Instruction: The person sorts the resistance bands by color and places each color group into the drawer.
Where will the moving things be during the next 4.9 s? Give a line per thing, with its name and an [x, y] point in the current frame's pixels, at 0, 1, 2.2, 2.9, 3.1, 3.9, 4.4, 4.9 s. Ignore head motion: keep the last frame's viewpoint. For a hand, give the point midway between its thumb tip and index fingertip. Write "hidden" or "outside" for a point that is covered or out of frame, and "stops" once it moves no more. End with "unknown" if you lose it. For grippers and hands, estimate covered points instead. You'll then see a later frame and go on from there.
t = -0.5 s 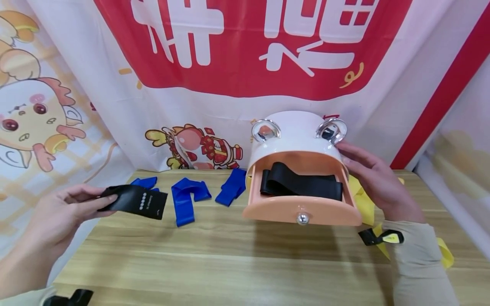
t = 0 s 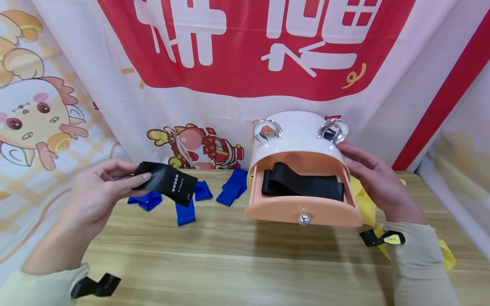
black resistance band: [167, 181] [232, 145] [315, 142] [322, 155] [319, 162] [332, 171] [315, 181] [310, 185]
left hand: [144, 172] [208, 129] [296, 126] [307, 141] [305, 149] [310, 156] [297, 163] [292, 170]

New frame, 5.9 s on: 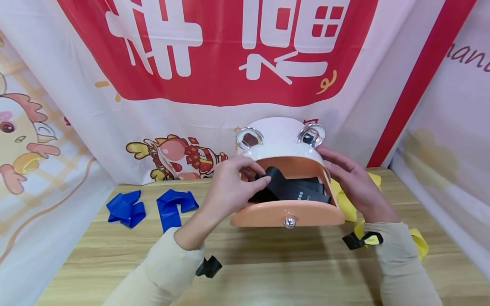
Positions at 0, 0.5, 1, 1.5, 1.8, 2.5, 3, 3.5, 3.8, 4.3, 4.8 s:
peach drawer with silver knob: [289, 207] [289, 207] [289, 207] [289, 207] [287, 206] [287, 203] [283, 183] [282, 170] stops
yellow drawer with silver knob: hidden hidden hidden hidden hidden hidden hidden [291, 193] [291, 193] [282, 193] [284, 200]
left hand: [264, 176] [265, 185] [295, 229] [294, 225] [290, 224] [288, 220] [284, 198] [280, 177] [279, 188] [280, 197] [283, 213]

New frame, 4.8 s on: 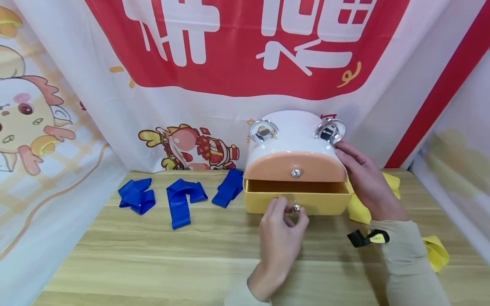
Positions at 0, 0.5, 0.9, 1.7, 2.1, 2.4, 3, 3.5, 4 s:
yellow drawer with silver knob: [298, 199] [301, 212] stops
left hand: [296, 212] [301, 235] [300, 238] [300, 240] [299, 241] [299, 243] [300, 248] [297, 248] [188, 186]
right hand: [332, 143] [332, 143] [332, 147] [335, 153] stops

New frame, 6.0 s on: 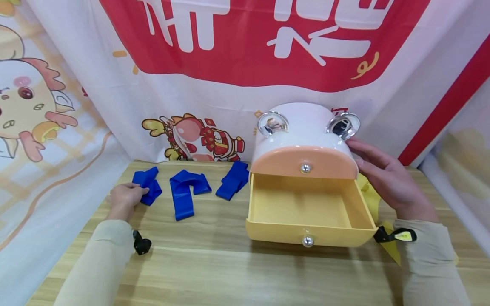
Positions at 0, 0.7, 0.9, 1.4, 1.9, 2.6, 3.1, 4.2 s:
blue resistance band: [146, 185] [153, 185] [153, 185] [155, 188] [148, 182] [159, 159] [210, 157] [333, 180]
left hand: [140, 189] [147, 187] [143, 182] [146, 188] [144, 182] [160, 158] [209, 153] [331, 174]

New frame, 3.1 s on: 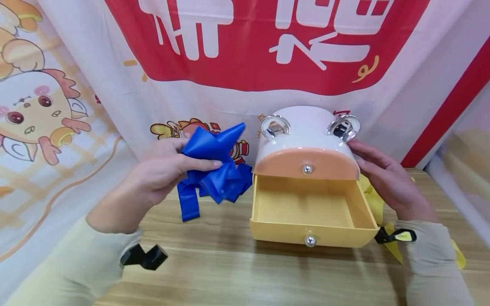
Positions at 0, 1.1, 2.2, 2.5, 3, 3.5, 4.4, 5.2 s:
blue resistance band: [215, 159] [336, 180] [321, 208] stops
blue resistance band: [189, 199] [189, 199] [189, 199] [189, 199] [189, 199] [189, 199] [193, 191] [190, 184]
left hand: [215, 155] [332, 175] [302, 194] [286, 181] [240, 164] [193, 166] [182, 182] [177, 172]

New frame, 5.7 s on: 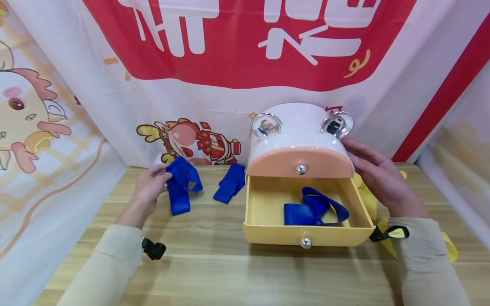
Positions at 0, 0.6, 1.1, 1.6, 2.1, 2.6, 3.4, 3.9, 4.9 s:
blue resistance band: [181, 181] [182, 174] [183, 164] [192, 157] [233, 156] [275, 170] [296, 197] [323, 211] [322, 215]
left hand: [168, 168] [167, 161] [165, 148] [173, 136] [210, 130] [253, 145] [288, 180] [323, 204] [329, 202]

